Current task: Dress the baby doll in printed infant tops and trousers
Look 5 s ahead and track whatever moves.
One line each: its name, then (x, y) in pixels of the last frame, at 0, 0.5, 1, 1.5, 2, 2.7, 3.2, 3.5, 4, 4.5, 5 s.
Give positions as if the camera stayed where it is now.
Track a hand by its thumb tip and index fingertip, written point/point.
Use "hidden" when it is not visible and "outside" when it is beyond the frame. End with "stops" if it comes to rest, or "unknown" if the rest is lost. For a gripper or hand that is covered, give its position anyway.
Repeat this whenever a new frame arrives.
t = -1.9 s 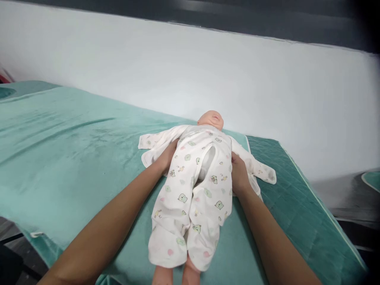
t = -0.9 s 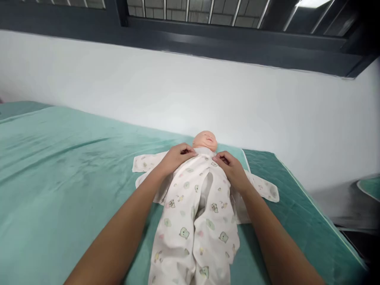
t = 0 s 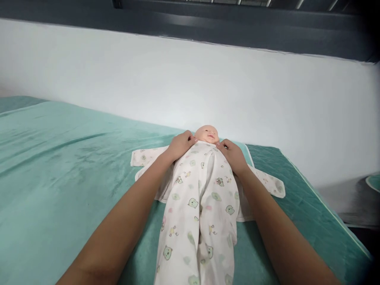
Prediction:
printed infant trousers: (200, 206) (199, 209) (200, 222) (203, 230) (206, 249) (204, 260) (208, 228) (219, 274) (209, 260) (197, 214) (199, 197)
left hand: (197, 139)/(192, 142) (195, 143)/(195, 144) (163, 185)/(169, 181) outside outside outside outside outside (176, 263)/(184, 250) (202, 139)/(197, 143) (195, 140)/(191, 144)
right hand: (217, 142)/(220, 151) (220, 147)/(219, 149) (242, 224)/(238, 209) outside outside outside outside outside outside (222, 144)/(222, 148) (219, 147)/(221, 155)

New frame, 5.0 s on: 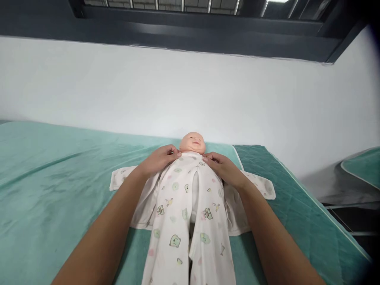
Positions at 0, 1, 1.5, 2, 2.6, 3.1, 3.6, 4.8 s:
printed infant trousers: (190, 218) (190, 240) (192, 255) (200, 245) (207, 258) (202, 264) (200, 272) outside
printed long-sleeved infant top: (192, 188) (192, 188) (192, 188) (192, 188) (192, 188) (192, 188) (192, 188) (196, 196)
baby doll: (191, 194) (191, 194) (192, 206) (197, 201) (199, 205) (197, 210) stops
left hand: (181, 153)/(177, 158) (172, 160)/(181, 157) (159, 228)/(167, 223) (169, 234)/(186, 225) (174, 238)/(182, 222) (165, 265)/(166, 266) (155, 260)/(164, 270) (130, 233)/(135, 227)
right hand: (206, 157)/(210, 165) (207, 160)/(198, 156) (228, 231)/(221, 231) (223, 235)/(215, 224) (223, 258)/(213, 230) (226, 259)/(218, 245) (236, 280)/(231, 283) (269, 236)/(267, 230)

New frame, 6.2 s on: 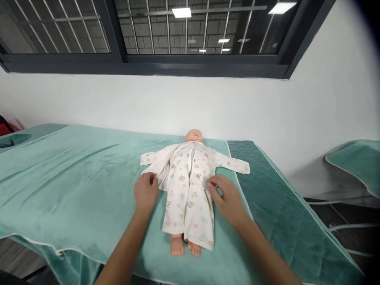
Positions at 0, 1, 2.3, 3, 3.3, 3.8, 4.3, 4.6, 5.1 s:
left hand: (154, 178)/(156, 177) (194, 165)/(192, 172) (193, 139)/(194, 139) (193, 144)/(195, 139) (191, 141)/(195, 142) (190, 141)/(194, 144) (188, 142)/(194, 143) (187, 146)/(195, 142) (187, 146)/(193, 143)
right hand: (210, 183)/(208, 186) (198, 143)/(197, 146) (195, 143)/(195, 142) (193, 146)/(195, 143) (195, 145)/(196, 145) (197, 143)/(194, 143) (199, 143)/(196, 144) stops

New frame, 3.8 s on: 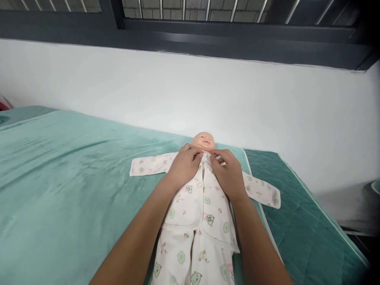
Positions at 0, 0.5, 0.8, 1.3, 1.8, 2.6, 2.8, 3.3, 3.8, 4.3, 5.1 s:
left hand: (202, 153)/(206, 156) (200, 155)/(206, 156) (197, 160)/(210, 154) (196, 158)/(205, 155) (196, 158)/(205, 154) (196, 159)/(207, 154) (196, 159)/(205, 155) (197, 157)/(204, 153) (203, 166)/(203, 169) (205, 163)/(205, 167) (209, 165)/(206, 167)
right hand: (213, 157)/(208, 155) (215, 157)/(209, 157) (216, 161)/(209, 158) (216, 160)/(207, 158) (213, 160)/(204, 156) (216, 161)/(206, 159) (216, 162)/(204, 160) (217, 159)/(209, 155) (208, 168)/(210, 174) (211, 163)/(210, 168) (206, 171)/(206, 168)

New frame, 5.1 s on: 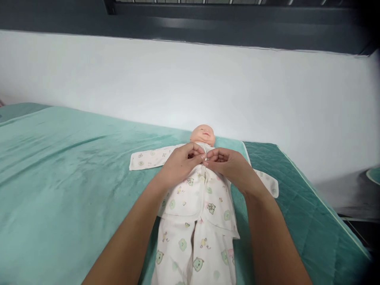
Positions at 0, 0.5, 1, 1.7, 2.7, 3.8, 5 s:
left hand: (208, 155)/(205, 159) (206, 157)/(202, 154) (205, 160)/(205, 155) (204, 155)/(209, 158) (206, 162)/(209, 160) (204, 153)/(206, 153) (204, 180)/(201, 182)
right hand: (206, 163)/(205, 160) (203, 165)/(203, 159) (211, 162)/(207, 155) (215, 159)/(211, 159) (213, 156)/(210, 156) (214, 157)/(210, 155) (210, 183)/(217, 193)

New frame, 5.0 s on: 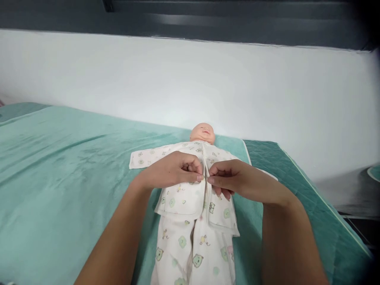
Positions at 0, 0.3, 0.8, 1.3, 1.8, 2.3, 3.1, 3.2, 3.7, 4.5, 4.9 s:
left hand: (203, 178)/(201, 180) (206, 177)/(204, 178) (205, 177)/(203, 176) (204, 179)/(204, 176) (206, 179)/(203, 176) (205, 177)/(199, 173) (201, 183)/(203, 175) (200, 184)/(203, 175) (199, 181)/(203, 177) (195, 178)/(197, 175) (195, 179)/(197, 175)
right hand: (209, 181)/(216, 191) (209, 177)/(211, 188) (209, 172)/(213, 188) (207, 182)/(208, 181) (206, 185)/(208, 182) (207, 184)/(211, 179) (204, 176)/(207, 176) (204, 176)/(207, 176) (210, 172)/(215, 171) (205, 175)/(207, 172) (206, 178)/(206, 175)

